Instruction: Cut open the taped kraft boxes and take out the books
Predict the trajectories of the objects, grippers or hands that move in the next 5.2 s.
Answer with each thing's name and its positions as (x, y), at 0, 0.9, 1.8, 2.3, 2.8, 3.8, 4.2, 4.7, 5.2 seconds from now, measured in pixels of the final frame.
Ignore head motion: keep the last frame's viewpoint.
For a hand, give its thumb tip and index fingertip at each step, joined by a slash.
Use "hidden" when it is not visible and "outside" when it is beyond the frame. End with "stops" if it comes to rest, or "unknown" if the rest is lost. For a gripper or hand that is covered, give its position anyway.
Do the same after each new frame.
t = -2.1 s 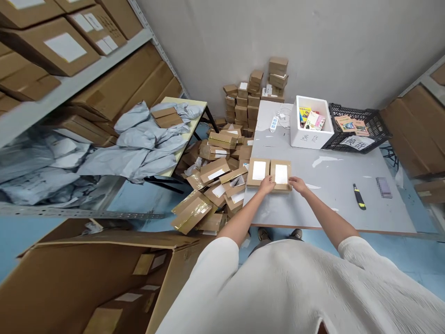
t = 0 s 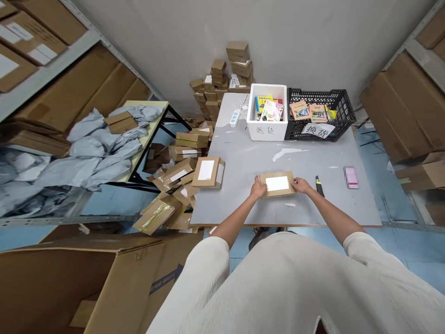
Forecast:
taped kraft box with white label: (277, 184) (278, 174) (278, 178) (278, 179) (278, 181) (279, 178) (264, 175) (251, 171) (278, 172)
left hand: (265, 186)/(258, 176) (263, 175)/(260, 169) (265, 176)/(264, 172) (265, 186)/(261, 176) (266, 177)/(260, 169) (265, 182)/(261, 172) (272, 176)/(270, 170) (240, 169)/(243, 164) (267, 172)/(270, 168)
right hand: (292, 183)/(292, 182) (294, 175)/(294, 173) (292, 179)/(294, 173) (292, 186)/(295, 178) (291, 179)/(294, 171) (292, 181)/(292, 178) (284, 173)/(280, 173) (257, 179)/(259, 175) (289, 172)/(290, 170)

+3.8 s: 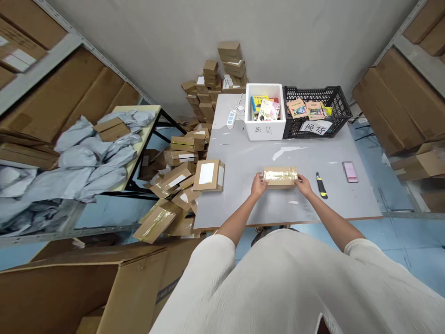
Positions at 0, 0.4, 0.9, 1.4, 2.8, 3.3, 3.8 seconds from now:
taped kraft box with white label: (280, 176) (265, 174) (253, 171) (279, 170) (285, 175) (289, 174) (291, 174)
left hand: (267, 181)/(262, 172) (274, 175)/(272, 169) (242, 170)/(245, 164) (268, 171)/(271, 166) (273, 179)/(271, 177) (283, 185)/(286, 180) (285, 190)/(289, 180)
right hand: (294, 178)/(293, 175) (285, 170)/(282, 171) (260, 178)/(261, 175) (291, 169)/(291, 167) (322, 190)/(321, 187) (317, 191)/(320, 188) (321, 184)/(321, 181)

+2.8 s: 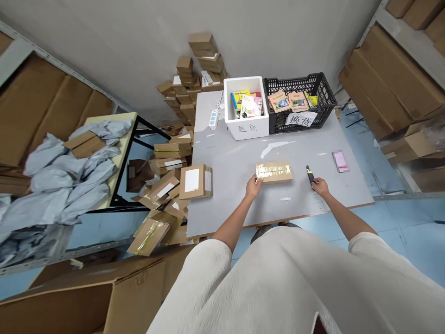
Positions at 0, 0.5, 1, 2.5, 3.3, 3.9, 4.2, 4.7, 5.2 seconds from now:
black and yellow utility knife: (311, 177) (310, 176) (313, 172) (278, 169) (290, 167) (313, 164) (314, 167) (308, 166) (302, 166)
left hand: (262, 178)/(261, 176) (273, 184)/(275, 178) (275, 189)/(278, 177) (274, 191)/(278, 177) (277, 188)/(278, 176) (278, 184)/(277, 175) (285, 179)/(285, 171) (282, 180)/(284, 172) (280, 182)/(282, 173)
right hand: (313, 183)/(313, 180) (310, 184)/(312, 181) (312, 177)/(312, 174) (283, 171)/(281, 171) (292, 169)/(291, 170) (315, 165)/(314, 166) (318, 169)/(314, 169) (313, 167)/(308, 167) (306, 164)/(304, 168)

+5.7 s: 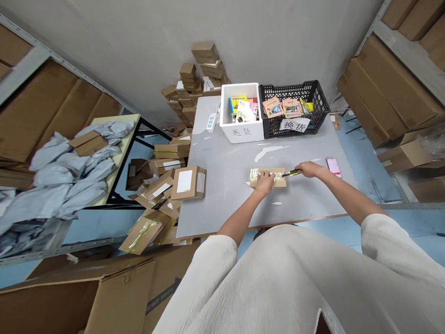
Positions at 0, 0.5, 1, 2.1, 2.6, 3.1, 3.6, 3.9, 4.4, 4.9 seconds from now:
black and yellow utility knife: (294, 173) (295, 176) (294, 180) (295, 181) (293, 180) (302, 167) (275, 168) (281, 169) (286, 166) (287, 172)
left hand: (271, 188)/(274, 178) (271, 187)/(273, 178) (271, 187)/(274, 178) (271, 177)/(275, 166) (272, 176)/(275, 166) (272, 177)/(274, 167) (269, 185)/(269, 177) (263, 180)/(264, 178) (278, 184)/(270, 170) (269, 186)/(273, 176)
right hand: (298, 172)/(295, 174) (298, 177)/(298, 180) (296, 183)/(295, 185) (297, 182)/(293, 179) (294, 183)/(291, 176) (302, 172)/(302, 166) (276, 170)/(275, 168) (281, 172)/(281, 171) (284, 167)/(286, 168) (284, 171)/(287, 173)

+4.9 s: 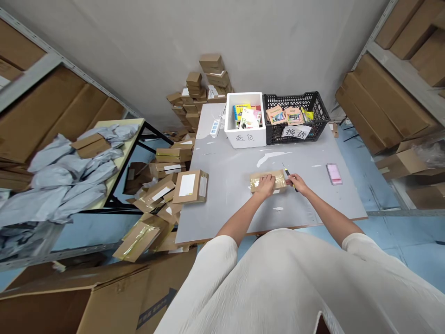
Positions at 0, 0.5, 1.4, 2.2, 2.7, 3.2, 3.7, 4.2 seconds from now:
black and yellow utility knife: (289, 177) (295, 180) (293, 181) (295, 182) (295, 187) (294, 186) (293, 185) (299, 182)
left hand: (271, 190)/(275, 180) (275, 193)/(279, 184) (275, 194)/(279, 184) (274, 182)/(277, 176) stops
right hand: (287, 176)/(289, 178) (296, 181)/(296, 183) (293, 184)/(296, 185) (297, 183)/(297, 185) (297, 189)/(292, 184) (295, 188)/(291, 182) (294, 188)/(291, 182) (299, 184)/(296, 179)

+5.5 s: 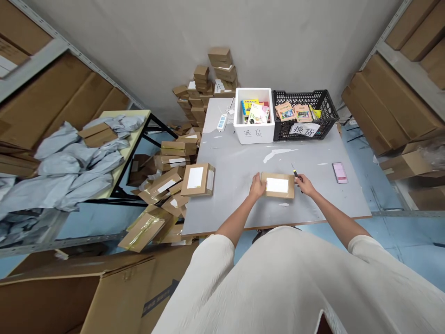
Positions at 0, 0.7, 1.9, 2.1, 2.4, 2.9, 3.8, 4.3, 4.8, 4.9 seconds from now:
taped kraft box with white label: (277, 186) (278, 181) (276, 176) stops
black and yellow utility knife: (296, 174) (297, 180) (278, 175) (276, 174) (275, 173) (274, 172) (278, 171) (275, 172) stops
left hand: (266, 181)/(260, 173) (269, 192)/(262, 176) (264, 179)/(263, 171) stops
right hand: (295, 178)/(295, 177) (294, 179)/(295, 179) (280, 176)/(277, 174) (278, 175)/(276, 174) (275, 175)/(274, 174) (276, 173)/(276, 175) (280, 174)/(280, 175) (278, 174)/(276, 175) stops

